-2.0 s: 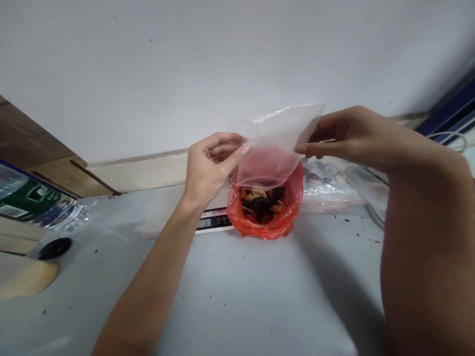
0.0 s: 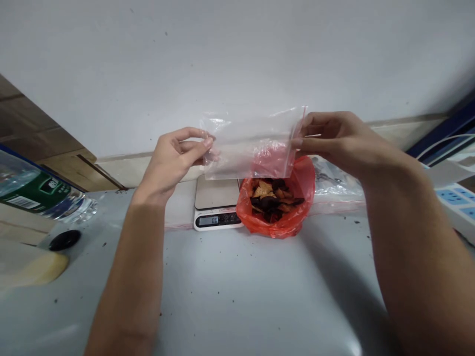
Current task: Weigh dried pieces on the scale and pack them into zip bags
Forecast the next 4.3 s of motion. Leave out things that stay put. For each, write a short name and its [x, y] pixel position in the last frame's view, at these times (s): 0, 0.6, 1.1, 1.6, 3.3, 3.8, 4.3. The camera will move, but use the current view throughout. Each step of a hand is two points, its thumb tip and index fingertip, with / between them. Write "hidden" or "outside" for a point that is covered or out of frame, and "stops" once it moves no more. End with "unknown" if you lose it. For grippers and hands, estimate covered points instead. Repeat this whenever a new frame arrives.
clear zip bag: [252, 144] [223, 148] [150, 198] [158, 207] [180, 206] stops
left hand: [219, 140]/[211, 143] [204, 153]/[193, 161] [156, 185]/[154, 199] [162, 206]/[161, 194] [272, 195]/[273, 190] [266, 185]/[271, 180] [271, 169]/[274, 147]
right hand: [278, 149]/[295, 146] [259, 147]/[271, 143] [159, 217]/[156, 219] [169, 230]/[171, 228] [323, 171]/[319, 162] unknown

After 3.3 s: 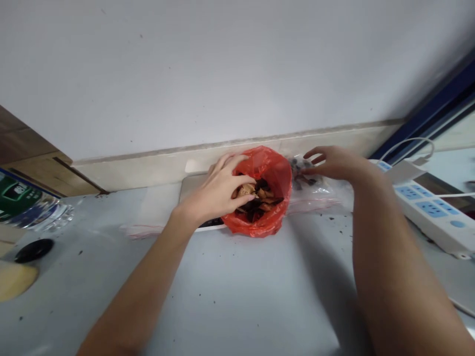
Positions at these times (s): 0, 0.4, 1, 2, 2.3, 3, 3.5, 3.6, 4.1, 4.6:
clear zip bag: [318, 182] hidden hidden [202, 177] [208, 188] [208, 182] [223, 156] [223, 152] [248, 163] [264, 166]
left hand: [252, 196]/[254, 191] [247, 187]/[252, 181] [249, 171]/[253, 150] [174, 158]/[175, 146] [220, 186]/[219, 194] [195, 177]/[197, 186] [196, 140]/[198, 134] [192, 137]/[192, 126] [221, 148]/[217, 134] [251, 152]/[252, 136]

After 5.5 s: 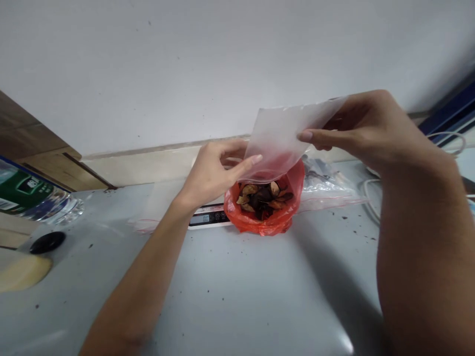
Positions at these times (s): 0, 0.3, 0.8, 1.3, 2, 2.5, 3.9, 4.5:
clear zip bag: [282, 138] [281, 125] [253, 111] [260, 132] [244, 156] [247, 151] [201, 148] [149, 207]
left hand: [265, 157]/[268, 152] [265, 155]/[263, 146] [257, 153]/[250, 137] [235, 126]/[223, 134] [220, 128]/[213, 134] [224, 135]/[211, 138] [184, 174]/[178, 178] [156, 195]/[148, 201]
right hand: [289, 140]/[306, 140] [283, 144]/[295, 148] [281, 160]/[285, 158] [277, 159]/[294, 145] [272, 149]/[288, 146] [268, 149]/[279, 150] [237, 133]/[246, 135] [147, 231]/[153, 228]

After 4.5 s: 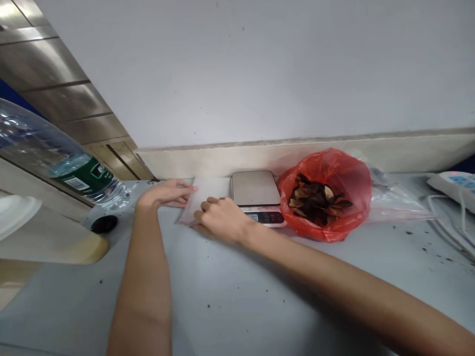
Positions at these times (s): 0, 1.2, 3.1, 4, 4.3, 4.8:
clear zip bag: [208, 198] [211, 199] [250, 210] stops
clear zip bag: hidden hidden [392, 188] [399, 153] [319, 161] [295, 177]
left hand: [205, 187]/[193, 193] [223, 198]/[221, 184] [332, 191]/[331, 189] [352, 134]/[338, 112] [305, 136]/[279, 135] [273, 159]/[264, 147]
right hand: [197, 221]/[199, 220] [215, 216]/[211, 222] [360, 164]/[372, 165] [382, 145]/[386, 143] [352, 110]/[343, 153] [314, 178]/[334, 183]

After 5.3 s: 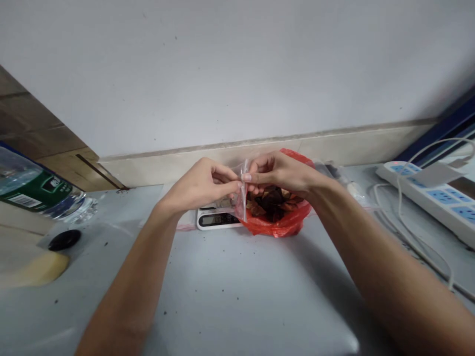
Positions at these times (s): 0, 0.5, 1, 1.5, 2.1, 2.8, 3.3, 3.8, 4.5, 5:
clear zip bag: [235, 192] [240, 181] [245, 161] [265, 162] [286, 159] [271, 159] [238, 168] [146, 203] [162, 210] [166, 212]
left hand: [241, 188]/[244, 199] [225, 173]/[227, 178] [224, 139]/[221, 133] [241, 146]/[228, 134] [279, 171]/[266, 130] [238, 137]/[231, 127] [215, 167]/[205, 159] [149, 181]/[144, 204] [170, 200]/[168, 184] [192, 209]/[192, 193]
right hand: [234, 191]/[253, 190] [258, 166]/[260, 156] [249, 184]/[237, 141] [304, 187]/[306, 188] [296, 168]/[304, 169] [279, 172]/[282, 167] [263, 164]/[285, 162] [161, 199]/[160, 204] [176, 228]/[173, 229] [185, 229]/[182, 237]

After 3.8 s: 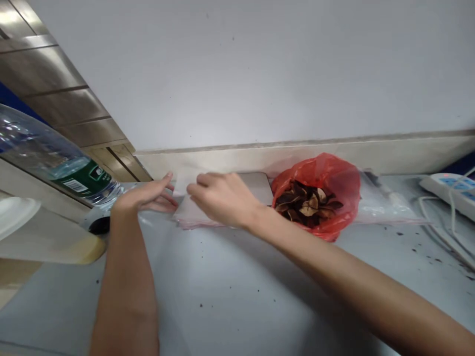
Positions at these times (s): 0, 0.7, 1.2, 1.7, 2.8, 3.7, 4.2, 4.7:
clear zip bag: [194, 194] [200, 203] [207, 205] [222, 199] stops
clear zip bag: [386, 200] [386, 200] [386, 200] [386, 200] [386, 200] [427, 160] [370, 187] [290, 164]
left hand: [189, 174]/[178, 196] [200, 194]/[197, 179] [222, 205]/[219, 190] [224, 205]/[216, 178] [288, 196]/[287, 187] [315, 184]/[309, 180] [331, 153]/[321, 156] [260, 141]/[247, 137]
right hand: [200, 192]/[195, 197] [207, 222]/[201, 223] [216, 224]/[211, 231] [265, 192]/[259, 200] [364, 178]/[366, 171] [409, 134]/[408, 122] [349, 173]/[373, 152] [318, 166]/[339, 174]

